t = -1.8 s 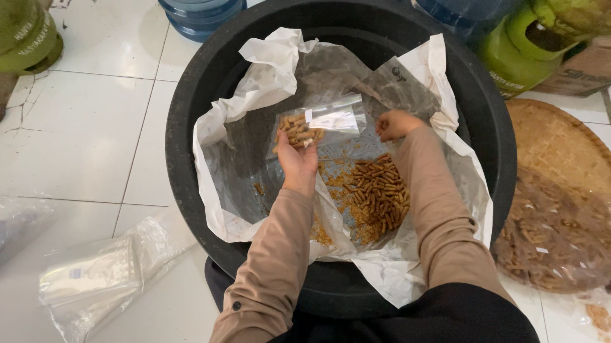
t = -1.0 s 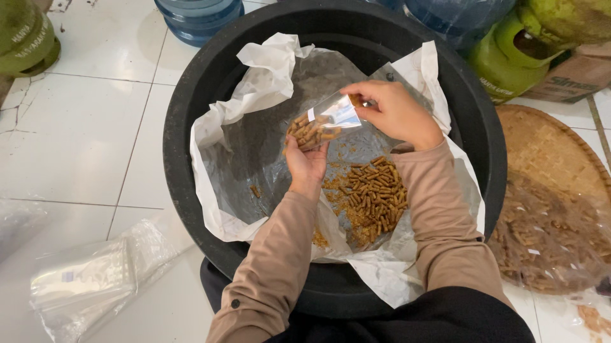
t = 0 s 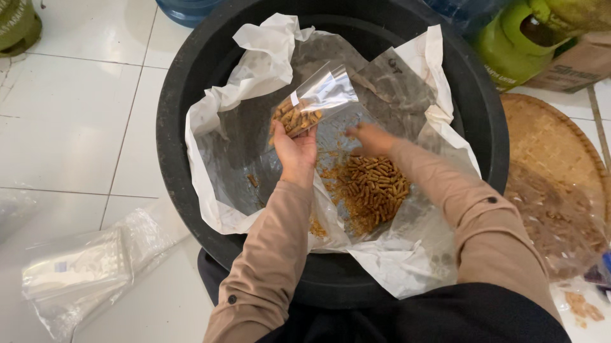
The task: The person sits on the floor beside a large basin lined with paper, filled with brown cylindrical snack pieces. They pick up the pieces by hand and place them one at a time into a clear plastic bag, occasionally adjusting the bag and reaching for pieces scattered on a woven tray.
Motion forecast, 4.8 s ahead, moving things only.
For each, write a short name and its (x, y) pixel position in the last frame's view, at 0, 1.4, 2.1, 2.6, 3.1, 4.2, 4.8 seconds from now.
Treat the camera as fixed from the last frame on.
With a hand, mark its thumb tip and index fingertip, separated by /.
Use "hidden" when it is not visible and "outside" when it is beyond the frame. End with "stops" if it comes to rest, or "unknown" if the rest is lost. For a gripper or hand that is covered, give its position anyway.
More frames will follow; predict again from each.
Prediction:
clear plastic bag filled with snack sticks: (311, 103) (320, 112) (333, 115) (316, 107) (318, 108) (322, 105) (372, 124)
small handful of brown snack sticks: hidden (365, 147) (382, 86) hidden hidden hidden hidden
left hand: (275, 121)/(286, 108) (283, 123)/(293, 112) (289, 132)/(305, 118) (279, 127)/(297, 109) (281, 117)/(298, 103) (292, 104)/(303, 97) (337, 129)/(365, 119)
right hand: (353, 155)/(344, 134) (356, 157)/(354, 153) (367, 98)/(370, 78) (398, 75)/(402, 61) (344, 160)/(343, 155) (352, 134)/(352, 131) (408, 135)/(414, 115)

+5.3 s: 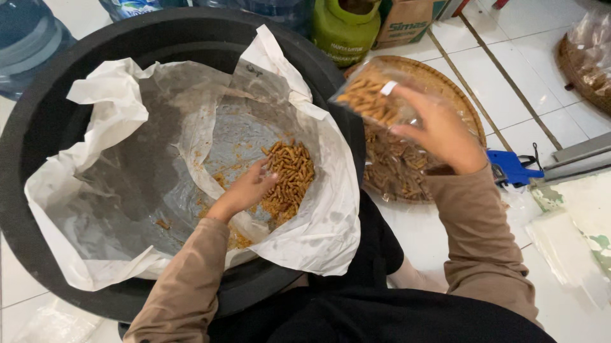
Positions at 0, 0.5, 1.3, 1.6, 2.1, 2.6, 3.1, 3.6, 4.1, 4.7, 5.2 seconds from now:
empty clear plastic bag: hidden hidden hidden hidden hidden outside outside (92, 43) (227, 118) (210, 129) (180, 130)
left hand: (278, 177)/(268, 159) (242, 202)/(231, 182) (257, 199)/(247, 181) (269, 174)/(257, 161) outside outside outside (83, 71)/(80, 50) (204, 124)/(199, 126) (234, 146)/(194, 130) (247, 160)/(209, 131)
right hand: (395, 133)/(396, 92) (373, 110)/(380, 93) (345, 139)/(340, 134) (358, 99)/(369, 103) (273, 172)/(255, 156) (286, 170)/(276, 155) (280, 172)/(269, 156) (263, 161)/(255, 146) (257, 112)/(255, 96) (233, 137)/(223, 132) (231, 165)/(211, 145)

